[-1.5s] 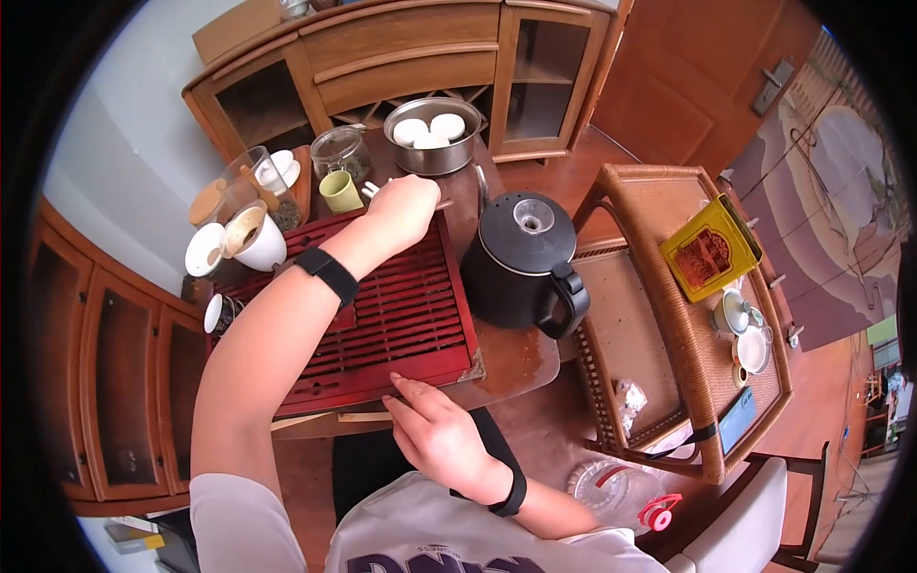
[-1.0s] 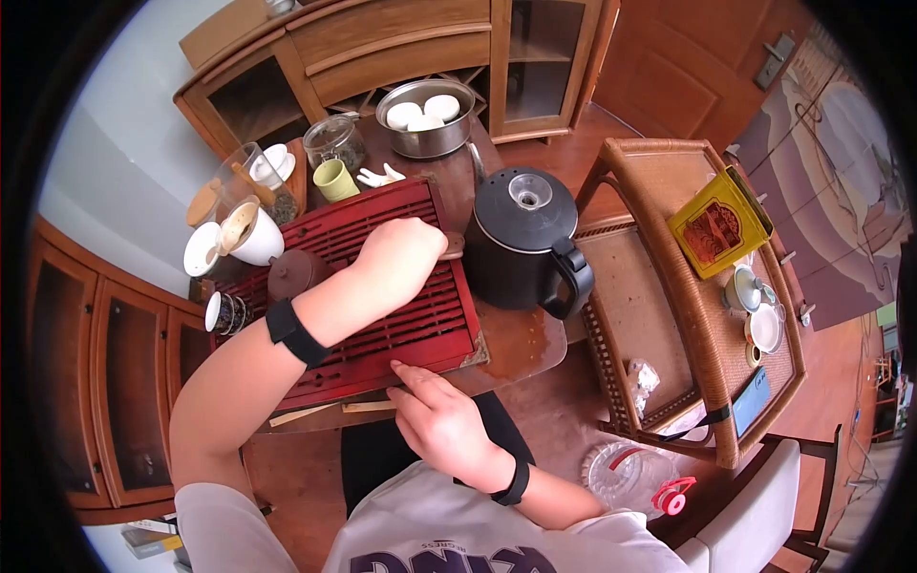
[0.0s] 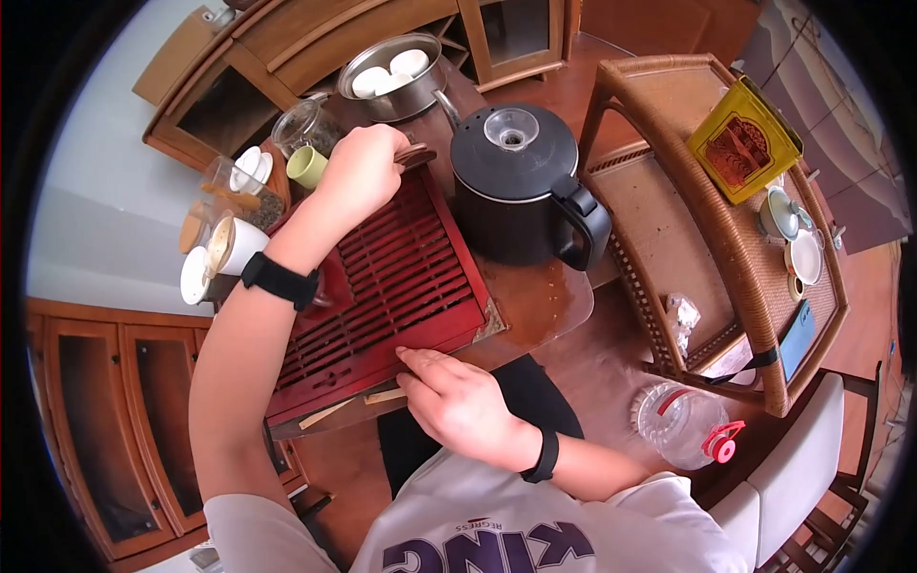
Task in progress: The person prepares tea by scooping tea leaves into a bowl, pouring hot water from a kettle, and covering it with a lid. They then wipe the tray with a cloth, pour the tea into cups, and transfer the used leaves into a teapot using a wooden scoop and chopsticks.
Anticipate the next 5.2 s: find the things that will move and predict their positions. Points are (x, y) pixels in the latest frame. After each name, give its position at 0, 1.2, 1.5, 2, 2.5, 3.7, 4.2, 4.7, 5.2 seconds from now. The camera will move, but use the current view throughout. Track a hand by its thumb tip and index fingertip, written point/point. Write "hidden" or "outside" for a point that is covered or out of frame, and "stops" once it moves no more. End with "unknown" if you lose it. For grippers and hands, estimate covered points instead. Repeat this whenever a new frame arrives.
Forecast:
folded brown tea cloth: (415, 155) (449, 323) (436, 337) (354, 363) (283, 390) (332, 370) (470, 306) (366, 348) (441, 323)
left hand: (395, 168)/(398, 159) (439, 352)/(442, 333) (408, 373)/(411, 361) (340, 392)/(343, 388) (282, 413)/(280, 402) (290, 392)/(286, 381) (308, 387)/(309, 378) (310, 387)/(315, 378) (308, 389)/(315, 374)
right hand: (417, 394)/(408, 375) (467, 366)/(439, 341) (429, 387)/(404, 360) (355, 414)/(323, 382) (287, 432)/(256, 406) (344, 372)/(328, 343) (470, 310)/(472, 270) (376, 352)/(373, 316) (444, 329)/(450, 289)

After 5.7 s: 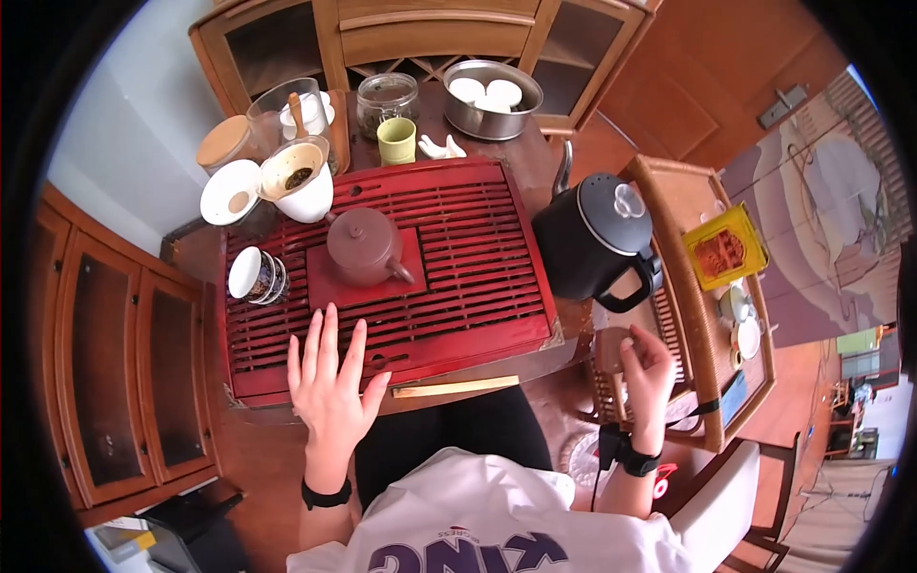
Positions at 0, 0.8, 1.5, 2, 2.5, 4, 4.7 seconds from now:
folded brown tea cloth: (613, 350) (582, 328) hidden hidden hidden hidden hidden
brown clay teapot: (364, 245) (364, 245) (362, 248) (378, 235) (477, 168) stops
right hand: (622, 344)/(630, 328) (598, 331)/(605, 316) (388, 294)/(397, 279) (399, 250)/(401, 278) (490, 184)/(476, 202) (287, 206)/(303, 119) (276, 204)/(283, 142)

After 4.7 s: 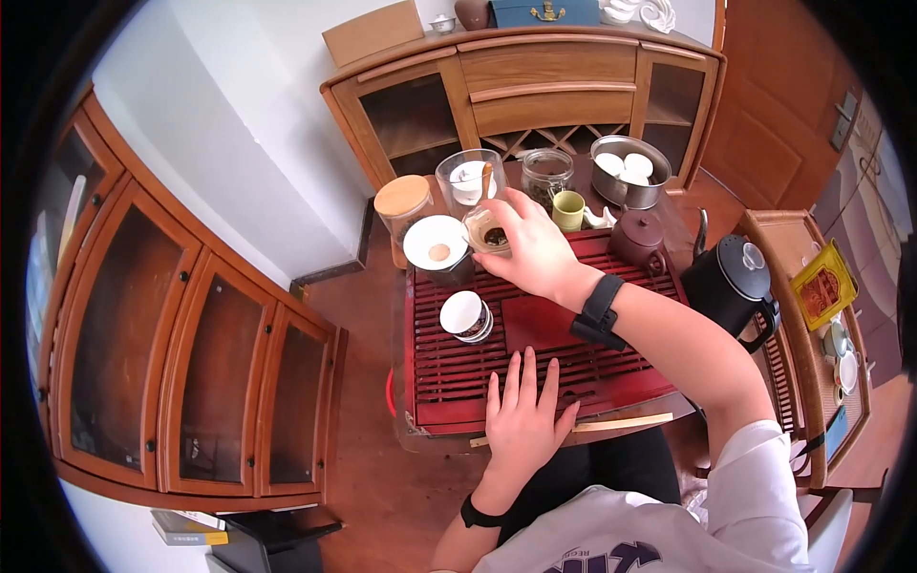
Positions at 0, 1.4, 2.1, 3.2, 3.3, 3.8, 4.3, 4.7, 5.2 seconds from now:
white pitcher with glass strainer: (493, 233) (544, 241) stops
small teacup with white interior: (461, 312) (461, 312) (461, 312) (555, 358) (562, 361) (595, 332) (582, 336) (592, 329) (592, 329)
small teacup with white interior: (473, 322) (473, 322) (473, 322) (548, 380) (545, 366) (498, 344) (507, 346) (522, 352) (561, 365)
small teacup with white interior: (480, 329) (480, 329) (480, 329) hidden hidden (517, 347) (506, 369) (519, 368) (536, 367)
left hand: (570, 402)/(554, 362) (571, 402)/(553, 362) (492, 360)/(409, 325) (550, 372)/(538, 330) (549, 373)/(545, 332) (526, 354)/(478, 320) (532, 358)/(479, 330) (545, 367)/(498, 333) (557, 381)/(539, 343)
right hand: (481, 256)/(487, 204) (585, 347)/(594, 268) (612, 377)/(630, 331) (549, 394)/(577, 318) (544, 389)/(572, 318) (570, 351)/(602, 304) (570, 360)/(589, 307) (567, 371)/(596, 303) (558, 393)/(573, 333)

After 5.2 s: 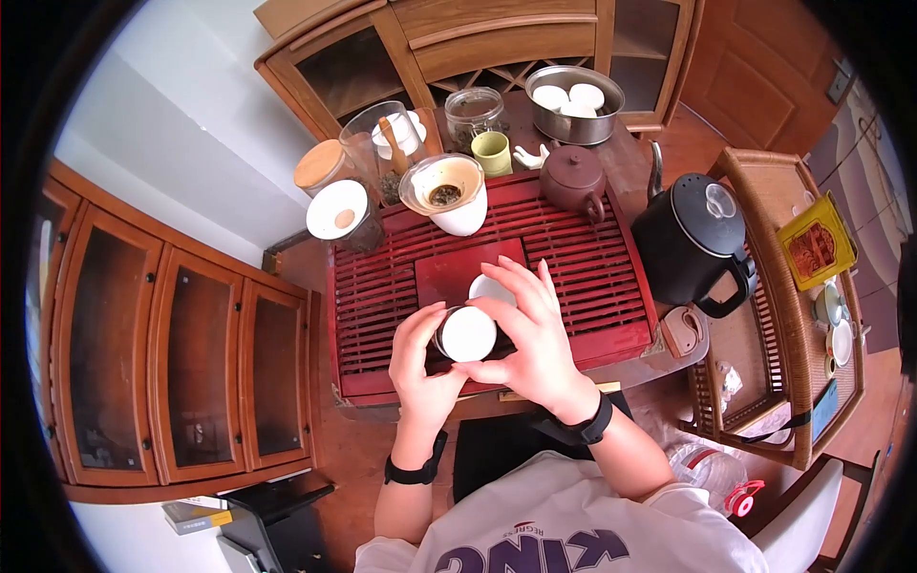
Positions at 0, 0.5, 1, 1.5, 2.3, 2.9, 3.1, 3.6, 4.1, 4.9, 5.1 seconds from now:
small teacup with white interior: (489, 291) (489, 291) (489, 291) (487, 299) (470, 297) stops
small teacup with white interior: (468, 334) (556, 284) (550, 280) stops
small teacup with white interior: (443, 337) (403, 318) (410, 313) stops
left hand: (473, 349)/(439, 312) (427, 322)/(388, 301) (427, 318)/(402, 294) (429, 317)/(406, 291) (438, 320)/(401, 290) (435, 327)/(397, 291) (437, 326)/(399, 291) (360, 344)/(303, 304) (308, 207)/(258, 196) (340, 186)/(280, 162) (332, 175)/(275, 162)
right hand: (464, 366)/(473, 300) (526, 306)/(564, 262) (530, 300)/(562, 254) (484, 325)/(489, 261) (489, 346)/(502, 277) (526, 319)/(565, 255) (528, 320)/(564, 257) (539, 324)/(581, 256) (553, 330)/(583, 272) (557, 337)/(575, 286) (559, 335)/(574, 287)

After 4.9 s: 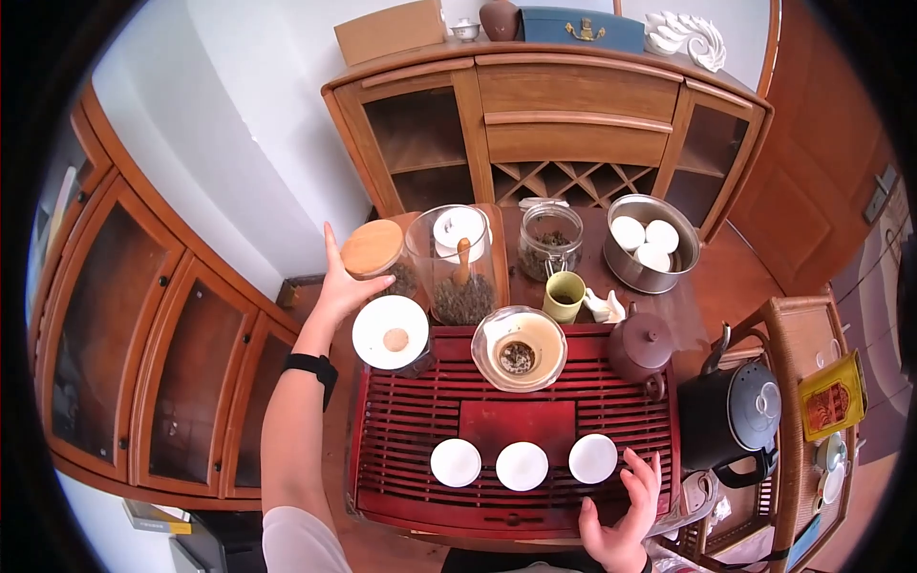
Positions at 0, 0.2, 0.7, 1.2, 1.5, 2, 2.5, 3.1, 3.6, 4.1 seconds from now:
glass jar of tea leaves: (384, 268) (378, 262) (338, 250) (285, 271) (281, 368) (375, 519) (395, 538) (376, 535) (380, 524) (382, 532)
round bamboo jar lid: (371, 248) (365, 239) (314, 227) (255, 247) (244, 333) (357, 501) (430, 553) (427, 558) (432, 548) (437, 555)
left hand: (391, 280)/(328, 227) (384, 265)/(322, 224) (338, 236)/(274, 234) (289, 259)/(207, 253) (294, 371)/(176, 326) (416, 526)/(251, 498) (476, 547)/outside (431, 557)/(362, 558) (437, 543)/(370, 552) (437, 560)/(383, 561)
right hand: (589, 504)/(623, 472) (591, 503)/(622, 473) (590, 501)/(617, 474) (594, 497)/(619, 471) (592, 498)/(622, 471) (556, 528)/(607, 492) outside/(402, 520) outside/(400, 536) outside/(398, 530) outside/(407, 536)

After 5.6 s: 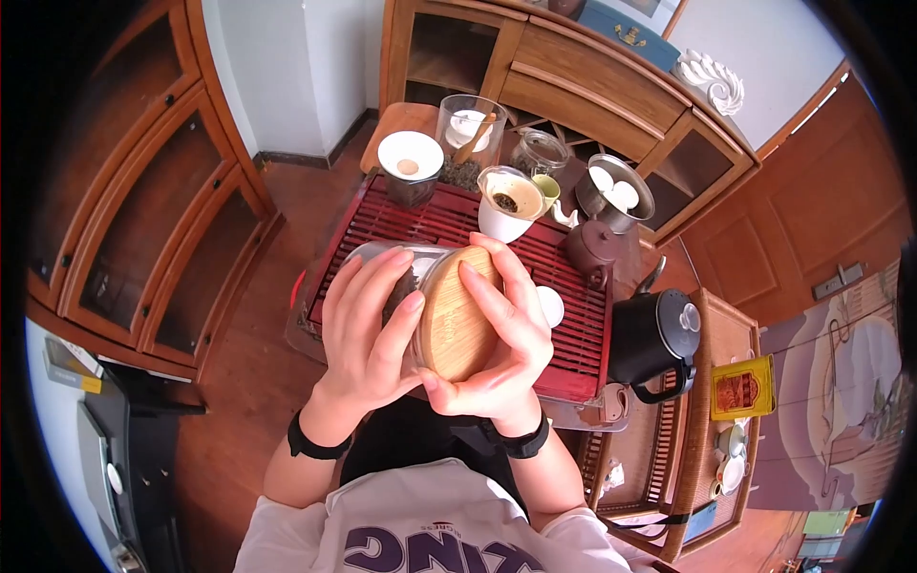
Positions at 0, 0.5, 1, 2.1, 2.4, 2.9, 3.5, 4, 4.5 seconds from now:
glass jar of tea leaves: (397, 294) (411, 300) (378, 270) (402, 116) (409, 85) (423, 79) (431, 69) (421, 62) (415, 60)
round bamboo jar lid: (461, 315) (627, 346) (593, 368) (577, 359) stops
left hand: (454, 350)/(415, 287) (458, 362)/(332, 246) (407, 323)/(288, 208) unknown
right hand: (422, 372)/(457, 270) (673, 383)/(681, 293) (567, 382)/(635, 356) (547, 385)/(608, 320) (537, 153)/(558, 115) (474, 124)/(489, 126) (499, 104)/(498, 103) (501, 114)/(494, 114) (502, 111)/(498, 112)

